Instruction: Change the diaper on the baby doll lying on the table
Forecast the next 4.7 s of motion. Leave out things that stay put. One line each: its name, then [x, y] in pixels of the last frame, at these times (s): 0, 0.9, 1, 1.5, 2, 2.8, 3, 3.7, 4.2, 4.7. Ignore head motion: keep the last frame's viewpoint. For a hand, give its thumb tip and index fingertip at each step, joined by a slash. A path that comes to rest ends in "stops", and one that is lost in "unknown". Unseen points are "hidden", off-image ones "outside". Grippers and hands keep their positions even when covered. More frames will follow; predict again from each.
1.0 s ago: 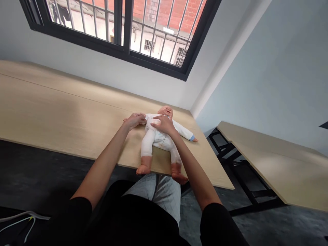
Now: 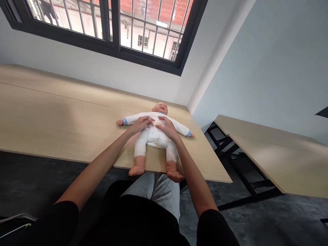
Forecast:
left hand: [154, 119]/[154, 124] [155, 129]/[157, 127] [155, 129]/[156, 127] [155, 127]/[156, 125] [154, 127]/[156, 127] [153, 128]/[156, 126] [153, 128]/[156, 126] [154, 126]/[156, 126] [155, 129]/[156, 126] [155, 129]/[154, 129]
right hand: [155, 125]/[157, 118] [163, 129]/[162, 127] [163, 129]/[161, 128] [164, 127]/[163, 125] [165, 124]/[163, 130] [167, 123]/[164, 124] [166, 123]/[164, 124] [164, 129]/[161, 127] [161, 130]/[162, 128] [161, 130]/[161, 129]

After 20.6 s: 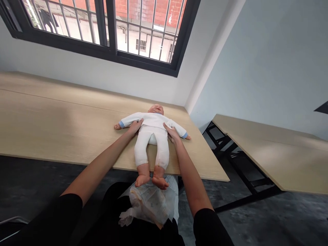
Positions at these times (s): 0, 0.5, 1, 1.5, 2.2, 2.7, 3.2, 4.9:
white disposable diaper: [149, 204] [149, 204] [149, 204] [149, 204] [149, 204] [149, 204] [149, 204] [162, 203]
right hand: [163, 124]/[163, 125] [165, 130]/[168, 129] [161, 133]/[166, 135] [163, 131]/[169, 134] [164, 129]/[164, 131] [164, 129]/[163, 129] [166, 129]/[165, 131] [167, 129]/[166, 130]

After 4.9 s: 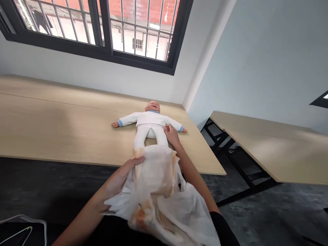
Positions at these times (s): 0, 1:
white disposable diaper: [159, 195] [138, 189]
left hand: [144, 157]/[155, 163] [130, 157]/[142, 157]
right hand: [165, 126]/[164, 128] [161, 168]/[151, 168]

